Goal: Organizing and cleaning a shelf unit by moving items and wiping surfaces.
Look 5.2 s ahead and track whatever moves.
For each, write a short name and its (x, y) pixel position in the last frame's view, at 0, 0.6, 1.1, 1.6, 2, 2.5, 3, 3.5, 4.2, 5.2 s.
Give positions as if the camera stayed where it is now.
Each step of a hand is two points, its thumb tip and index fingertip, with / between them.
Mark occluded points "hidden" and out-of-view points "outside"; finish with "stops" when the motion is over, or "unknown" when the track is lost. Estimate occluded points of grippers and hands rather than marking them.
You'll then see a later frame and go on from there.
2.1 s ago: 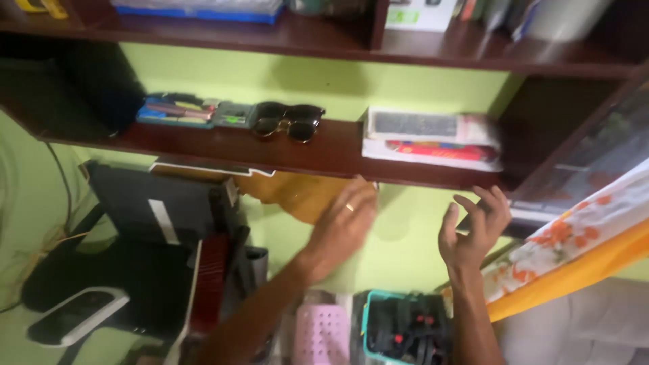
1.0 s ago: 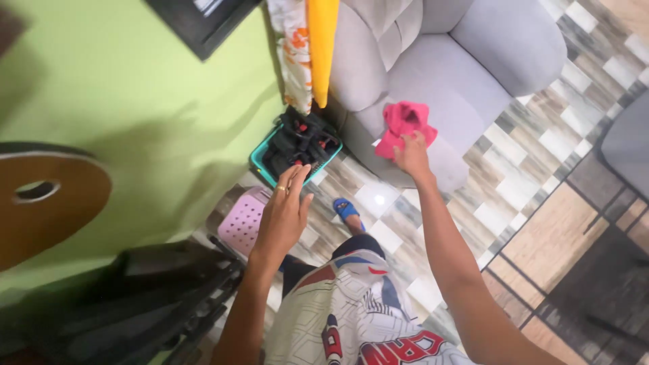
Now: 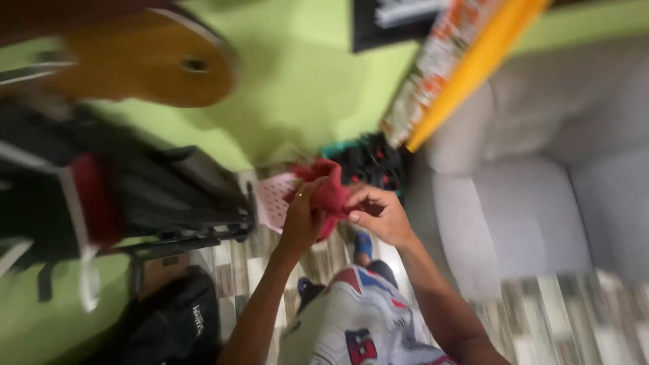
red cleaning cloth: (324, 195) outside (143, 52) (11, 93) outside outside (14, 79) outside (24, 184) outside
left hand: (324, 208)/(321, 178) (116, 258)/(68, 220) (25, 215)/outside outside outside outside outside outside outside/(6, 198) outside
right hand: (348, 217)/(348, 204) (272, 42)/outside (137, 59)/(119, 38) outside outside outside (8, 87)/outside outside (23, 124)/(37, 134) (58, 235)/(54, 211)

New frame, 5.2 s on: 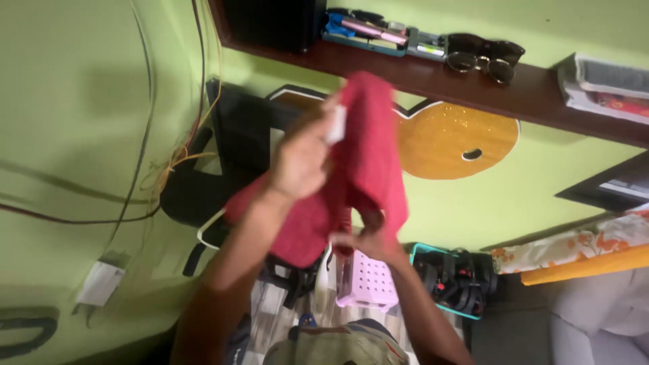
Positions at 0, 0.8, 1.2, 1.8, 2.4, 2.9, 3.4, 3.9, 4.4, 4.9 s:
red cleaning cloth: (345, 172) (343, 219) (354, 192) (348, 189) (358, 208) (354, 173) (381, 166) (432, 97) (403, 206) (436, 220)
left hand: (322, 118)/(345, 98) (315, 213)/(321, 203) (300, 193)/(287, 163) (366, 198)/(373, 196) (347, 207)/(345, 193) (349, 167)/(340, 158) (388, 177)/(381, 152) (352, 175)/(349, 150) (340, 197)/(342, 174) (367, 211)/(372, 188)
right hand: (338, 230)/(343, 205) (373, 191)/(398, 133) (406, 192)/(416, 159) (374, 205)/(388, 186) (374, 214)/(371, 197) (353, 213)/(365, 190) (353, 201)/(382, 163) (419, 132)/(421, 99) (420, 195)/(410, 181) (463, 221)/(451, 192)

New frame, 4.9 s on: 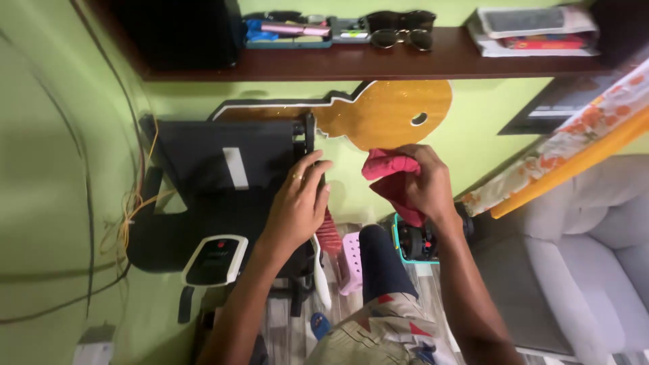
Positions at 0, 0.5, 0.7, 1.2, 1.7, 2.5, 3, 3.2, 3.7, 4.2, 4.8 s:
red cleaning cloth: (393, 178) (456, 85) (459, 83) (508, 81) (604, 79) outside outside outside outside outside outside
left hand: (329, 186)/(328, 162) (357, 172)/(363, 148) (378, 159)/(388, 134) (461, 93)/(467, 65) (466, 78)/(479, 58) outside outside outside outside outside outside
right hand: (417, 172)/(400, 149) (466, 99)/(466, 64) (462, 101)/(467, 67) (496, 109)/(518, 67) (625, 89)/(624, 42) outside outside outside outside outside outside

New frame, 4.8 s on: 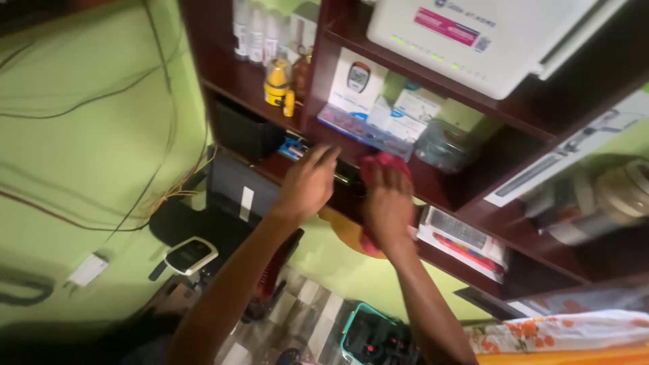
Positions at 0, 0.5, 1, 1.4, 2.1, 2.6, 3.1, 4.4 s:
red cleaning cloth: (383, 182) (404, 196) (432, 302) (471, 315) (511, 310) (509, 314) (504, 303) (460, 308)
flat blue clear plastic case: (363, 133) (365, 139) (372, 222) (418, 241) (427, 261) (464, 257) (471, 258) (466, 250)
gray mesh pouch with white trim: hidden hidden hidden hidden (457, 248) (485, 254) (478, 254) (472, 239)
left hand: (332, 165)/(335, 148) (365, 164)/(358, 117) (344, 214)/(366, 196) (407, 257)/(403, 223) (418, 278)/(424, 245) (453, 252)/(451, 233) (457, 251)/(451, 232) (437, 243)/(446, 228)
right hand: (375, 188)/(378, 164) (408, 205)/(407, 185) (444, 279)/(434, 264) (478, 279)/(488, 277) (477, 252)/(490, 241) (502, 259)/(510, 259) (499, 250)/(508, 253) (485, 292)/(496, 288)

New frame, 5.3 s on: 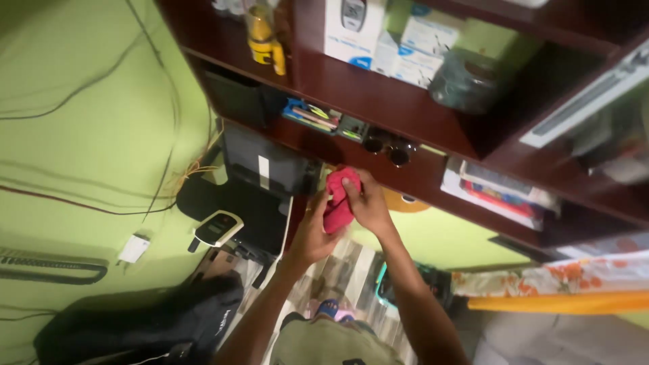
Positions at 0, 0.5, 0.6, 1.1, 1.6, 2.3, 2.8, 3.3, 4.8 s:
red cleaning cloth: (341, 199) (359, 99) (380, 113) (427, 150) (198, 59) (201, 87) (435, 152) outside (567, 222)
left hand: (344, 227)/(329, 188) (372, 134)/(382, 89) (393, 142)/(403, 107) (405, 159)/(409, 140) (212, 86)/(212, 49) (236, 87)/(230, 65) (406, 166)/(417, 106) (572, 156)/outside (496, 220)/(530, 206)
right hand: (344, 184)/(342, 170) (426, 189)/(443, 169) (445, 196)/(461, 180) (441, 175)/(445, 166) (307, 124)/(304, 115) (332, 136)/(324, 129) (394, 183)/(436, 131) outside (525, 227)/(557, 209)

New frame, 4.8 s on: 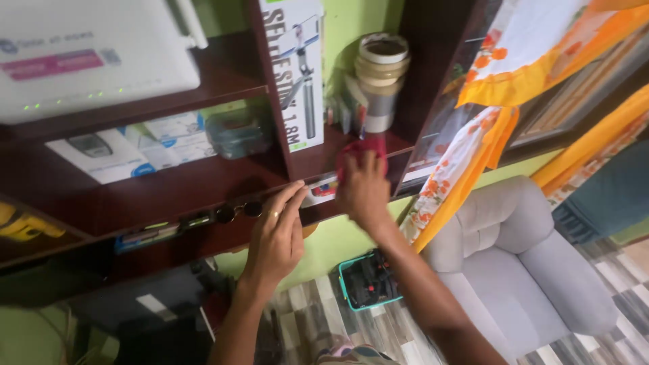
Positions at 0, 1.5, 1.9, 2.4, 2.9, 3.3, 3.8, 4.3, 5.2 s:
red cleaning cloth: (362, 160) (260, 319) (240, 328) (247, 319) (258, 294) (234, 300) (232, 305) (199, 325) (217, 345)
left hand: (295, 214)/(302, 188) (251, 338)/(250, 329) (239, 344)/(245, 340) (236, 338)/(245, 328) (205, 330)/(208, 328) (183, 347)/(182, 332) (192, 351)/(165, 337) outside (194, 329)/(191, 329)
right hand: (345, 185)/(349, 157) (278, 308)/(276, 303) (254, 343)/(248, 321) (266, 315)/(263, 299) (300, 263)/(294, 258) (289, 258)/(278, 250) (278, 260)/(272, 248) (269, 278)/(266, 273) (247, 329)/(242, 319)

